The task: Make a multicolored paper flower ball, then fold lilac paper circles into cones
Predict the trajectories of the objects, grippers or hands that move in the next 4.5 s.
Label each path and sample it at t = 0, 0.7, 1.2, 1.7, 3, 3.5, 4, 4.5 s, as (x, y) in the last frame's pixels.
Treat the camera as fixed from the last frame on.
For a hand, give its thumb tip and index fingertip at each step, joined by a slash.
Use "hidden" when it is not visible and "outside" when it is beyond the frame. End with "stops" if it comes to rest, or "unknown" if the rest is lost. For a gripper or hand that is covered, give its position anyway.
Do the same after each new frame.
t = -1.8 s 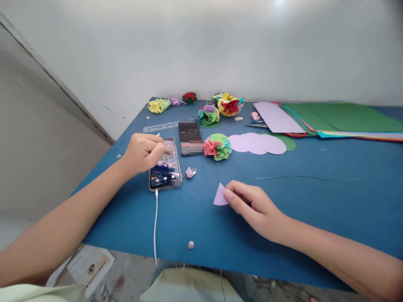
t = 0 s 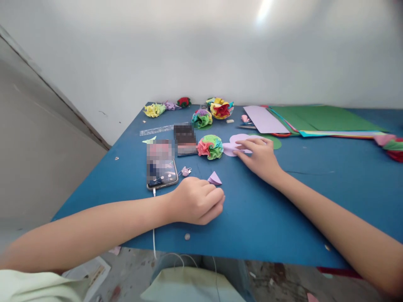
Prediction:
lilac paper circle: (233, 149) (215, 171) (216, 172) (213, 185) (218, 165) (205, 192) stops
right hand: (237, 151)/(236, 143) (227, 174)/(225, 168) (229, 176)/(224, 169) (223, 191)/(218, 182) (219, 173)/(220, 162) (216, 204)/(212, 203) (219, 197)/(215, 197) (219, 197)/(215, 198)

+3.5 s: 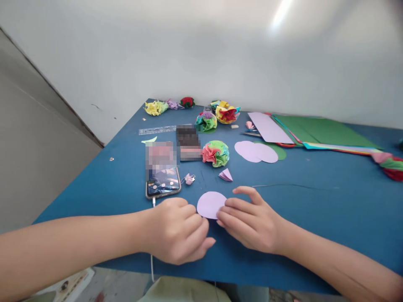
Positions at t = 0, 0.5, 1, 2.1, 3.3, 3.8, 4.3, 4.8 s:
lilac paper circle: (212, 206) (212, 203) (212, 203) (215, 201) (213, 197) stops
left hand: (205, 236)/(196, 232) (159, 155)/(165, 164) (159, 154)/(166, 163) (199, 240)/(200, 226) (202, 225)/(212, 211) (200, 225)/(209, 211) (199, 223)/(200, 219) unknown
right hand: (224, 219)/(220, 218) (227, 211)/(222, 211) (226, 212)/(222, 212) (230, 211)/(227, 216) (225, 206)/(216, 201) (223, 211)/(215, 201) (226, 210)/(230, 207) (228, 201)/(225, 198)

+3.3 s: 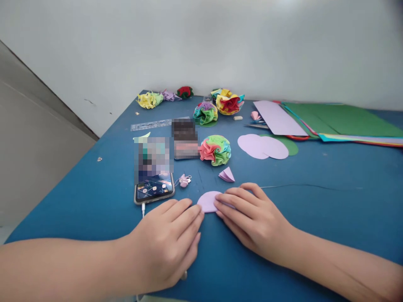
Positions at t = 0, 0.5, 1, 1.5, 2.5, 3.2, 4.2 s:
lilac paper circle: (210, 202) (210, 202) (213, 203) (213, 203) (218, 201) (218, 208) (221, 211)
left hand: (197, 238)/(209, 220) (195, 236)/(206, 218) (193, 235)/(195, 228) unknown
right hand: (225, 213)/(215, 207) (222, 219)/(213, 207) (226, 218)/(231, 215) (228, 208)/(225, 204) (236, 208)/(227, 207) (240, 238)/(226, 235) (231, 236)/(225, 227)

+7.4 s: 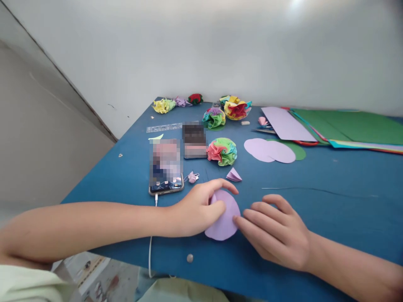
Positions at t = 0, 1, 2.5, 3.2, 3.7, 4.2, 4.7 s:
lilac paper circle: (222, 216) (229, 198) (230, 200) (233, 194) (236, 199) (231, 203) (227, 197)
left hand: (223, 204)/(237, 194) (233, 199)/(241, 194) (237, 203)/(237, 213) (233, 198)/(233, 210) (235, 191)/(233, 210) (233, 197)/(234, 195) (229, 189)/(230, 184)
right hand: (252, 229)/(236, 223) (244, 203)/(244, 195) (245, 200)/(243, 206) (247, 202)/(241, 194) (249, 210)/(245, 196) (249, 208)/(235, 198) (246, 210)/(237, 208)

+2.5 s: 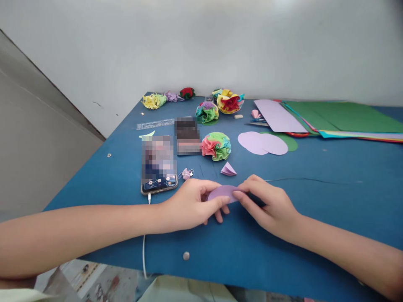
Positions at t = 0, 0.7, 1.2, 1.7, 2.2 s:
left hand: (232, 197)/(232, 207) (228, 193)/(228, 205) (229, 186)/(228, 205) (228, 192)/(229, 189) (223, 184)/(224, 179)
right hand: (240, 194)/(238, 200) (242, 196)/(236, 189) (244, 204)/(239, 190) (244, 202)/(230, 192) (241, 204)/(232, 202)

